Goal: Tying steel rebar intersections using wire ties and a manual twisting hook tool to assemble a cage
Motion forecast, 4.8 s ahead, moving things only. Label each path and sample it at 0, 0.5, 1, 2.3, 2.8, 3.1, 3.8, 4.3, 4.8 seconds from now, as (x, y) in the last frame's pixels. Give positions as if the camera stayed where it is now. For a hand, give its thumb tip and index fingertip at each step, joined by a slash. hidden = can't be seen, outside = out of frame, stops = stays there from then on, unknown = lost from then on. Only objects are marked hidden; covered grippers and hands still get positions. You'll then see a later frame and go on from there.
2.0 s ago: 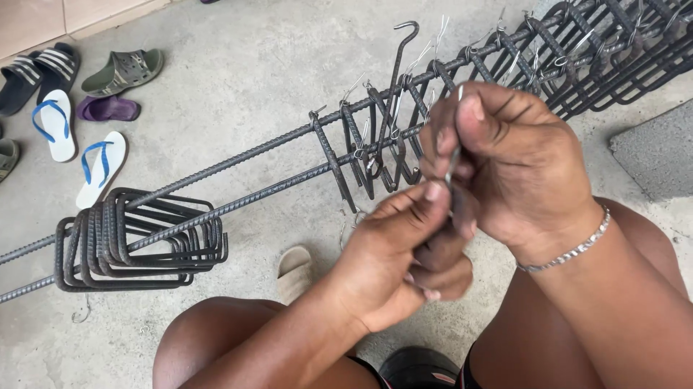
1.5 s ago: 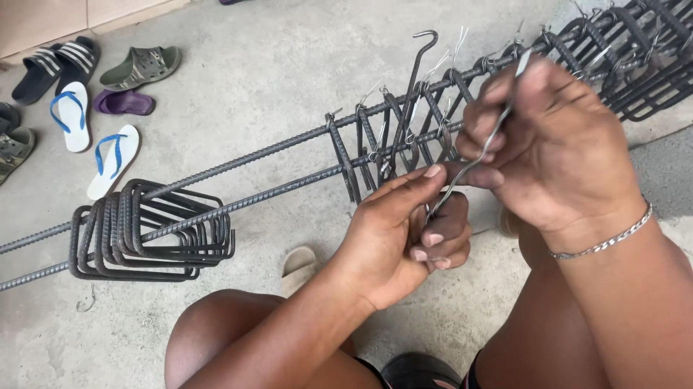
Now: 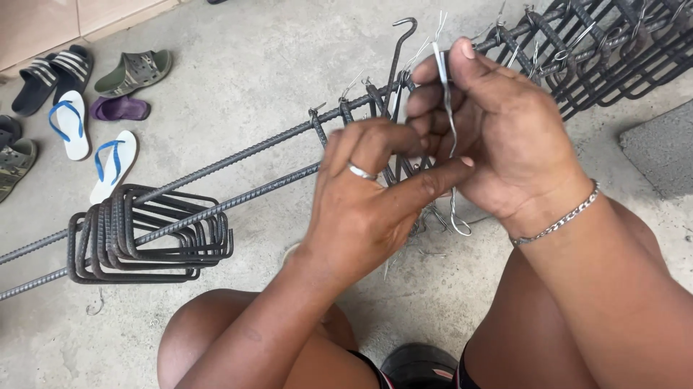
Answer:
folded silver tie wire: (452, 135) (424, 114) (407, 132) (391, 139) (407, 117) (405, 130) (424, 145) (457, 176) (439, 160)
left hand: (444, 175)/(464, 168) (414, 153)/(425, 141) (400, 162)/(404, 173) (344, 156)/(345, 152) (396, 162)/(395, 130) (409, 176)/(406, 153) (414, 165)/(435, 180) (446, 216)/(478, 243) (438, 180)/(464, 200)
right hand: (469, 45)/(425, 74) (421, 136)/(405, 107) (418, 140)/(429, 168) (411, 148)/(400, 127) (432, 101)/(422, 109) (416, 118)/(408, 108) (422, 125)/(407, 120) (453, 161)/(436, 153) (430, 157)/(424, 140)

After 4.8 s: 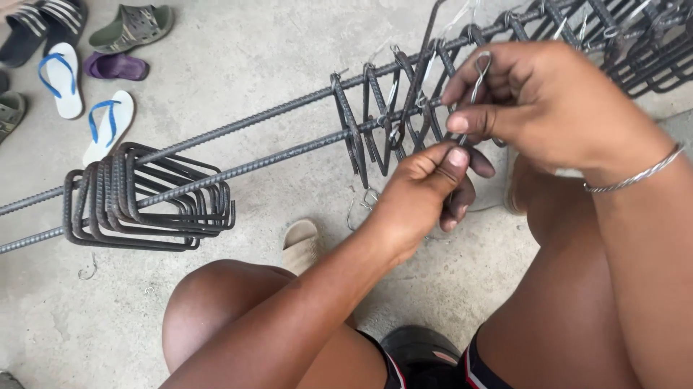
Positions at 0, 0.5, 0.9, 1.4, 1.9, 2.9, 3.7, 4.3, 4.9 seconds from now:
steel rebar twisting hook tool: (418, 67) (418, 67) (418, 67) (418, 67) (418, 67) (420, 77) outside outside (524, 11)
folded silver tie wire: (466, 128) (467, 131) (443, 122) (436, 91) (327, 149) (351, 120) hidden hidden hidden
left hand: (462, 149)/(486, 173) (458, 162)/(473, 192) (446, 134)/(458, 176) (423, 100)/(430, 81) (324, 144)/(330, 137) (346, 130)/(351, 123) (347, 130)/(348, 122) (338, 134)/(347, 123) (339, 149)/(350, 145)
right hand: (457, 124)/(452, 105) (458, 124)/(450, 99) (449, 92)/(436, 88) (440, 90)/(440, 72) (408, 185)/(410, 161) (402, 142)/(395, 127) (478, 69)/(460, 59) (524, 32)/(539, 40) outside

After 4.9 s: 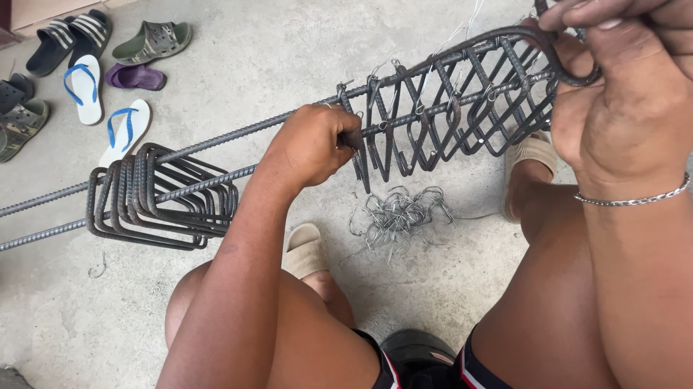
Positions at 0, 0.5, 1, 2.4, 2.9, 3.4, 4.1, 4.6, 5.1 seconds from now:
steel rebar twisting hook tool: (504, 33) (553, 46) (603, 59) outside outside outside (400, 2) (386, 2) outside
left hand: (342, 157)/(352, 153) (346, 167)/(350, 163) (357, 178)/(359, 170) (362, 162)/(357, 160) (369, 160)/(368, 154) (371, 165)/(368, 157) (366, 173)/(365, 163) (363, 171)/(363, 161) (355, 160)/(363, 147)

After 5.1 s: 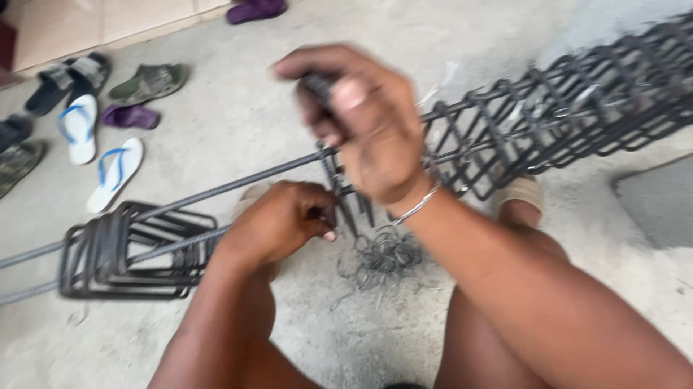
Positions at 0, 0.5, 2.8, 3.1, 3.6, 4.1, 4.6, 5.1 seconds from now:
steel rebar twisting hook tool: (323, 103) (311, 136) (256, 253) (255, 257) (254, 259) (251, 258) (249, 260) (252, 264)
left hand: (326, 234)/(335, 219) (332, 205)/(336, 202) (308, 177)/(305, 176) (311, 178)/(304, 178) (313, 174)/(296, 172) (312, 175)/(296, 177) (311, 175)/(296, 176) (314, 179)/(296, 188)
right hand: (346, 88)/(283, 70) (290, 139)/(245, 101) (212, 323)/(200, 327) (184, 361)/(154, 349) (180, 362)/(164, 359) (171, 365)/(165, 361) (169, 372)/(154, 363) (182, 370)/(162, 362)

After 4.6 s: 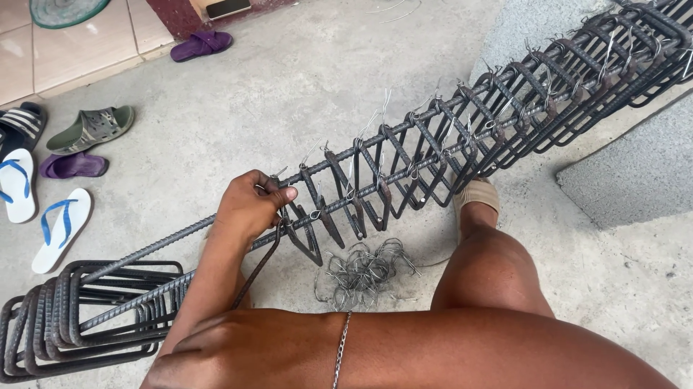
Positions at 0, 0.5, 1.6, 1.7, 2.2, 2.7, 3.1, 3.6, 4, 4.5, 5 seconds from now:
steel rebar twisting hook tool: (251, 281) (252, 286) (291, 217) (289, 221) (289, 227) (276, 255) (319, 263) (401, 170) (395, 131) (397, 131) (399, 125)
folded silver tie wire: (283, 214) (285, 218) (288, 198) (288, 199) (287, 201) (293, 205) (300, 205) (309, 206) stops
rectangular steel rebar stirrup: (128, 303) (128, 303) (128, 303) (128, 303) (128, 303) (128, 303) (128, 303) (128, 303) (144, 289) (160, 286) (179, 280)
left hand: (294, 194)/(278, 197) (296, 197)/(279, 208) (290, 196)/(289, 196) (289, 198)/(289, 198) (287, 205)/(289, 201) (290, 205)/(289, 195) (186, 194)/(183, 185) (118, 275)/(94, 253) (87, 279)/(78, 248) (98, 282)/(88, 261) (128, 259)/(124, 242)
right hand: outside outside (211, 305)/(196, 310) (224, 305)/(199, 307) (233, 312)/(202, 314) (203, 363)/(183, 367) (278, 252)/(240, 237) (373, 160)/(348, 136) (381, 134)/(355, 109) (387, 134)/(360, 110) (389, 131)/(363, 105)

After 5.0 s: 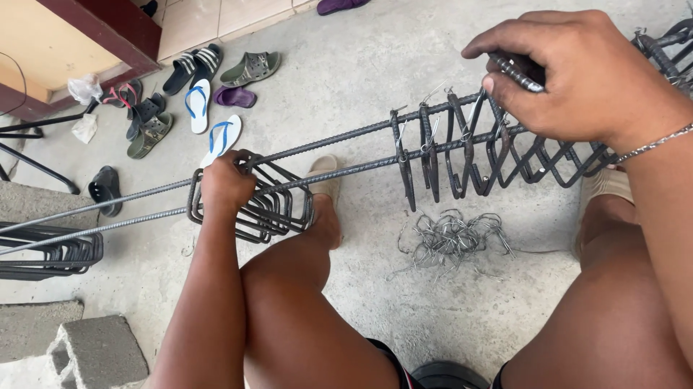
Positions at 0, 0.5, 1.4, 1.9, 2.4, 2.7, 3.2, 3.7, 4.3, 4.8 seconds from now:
steel rebar twisting hook tool: (515, 76) (539, 78) (536, 94) (506, 104) (505, 147) (486, 152) (493, 159) (498, 157) (490, 153) (528, 157)
rectangular steel rebar stirrup: (279, 192) (281, 189) (283, 192) (281, 186) (368, 168) (380, 159) (378, 163) (373, 163) (378, 162) (367, 169)
left hand: (248, 175)/(247, 161) (238, 179)/(226, 157) (265, 178)/(250, 165) (273, 171)/(267, 144) (329, 150)/(328, 130) (342, 147)/(338, 128) (341, 148)/(340, 133) (338, 150)/(340, 135) stops
right hand: (501, 82)/(478, 50) (524, 83)/(499, 49) (517, 98)/(497, 69) (496, 114)/(471, 85) (452, 148)/(434, 127) (440, 159)/(427, 141) (436, 167)/(428, 150) (438, 170)/(429, 152) (433, 165)/(419, 143) (434, 184)/(436, 150)

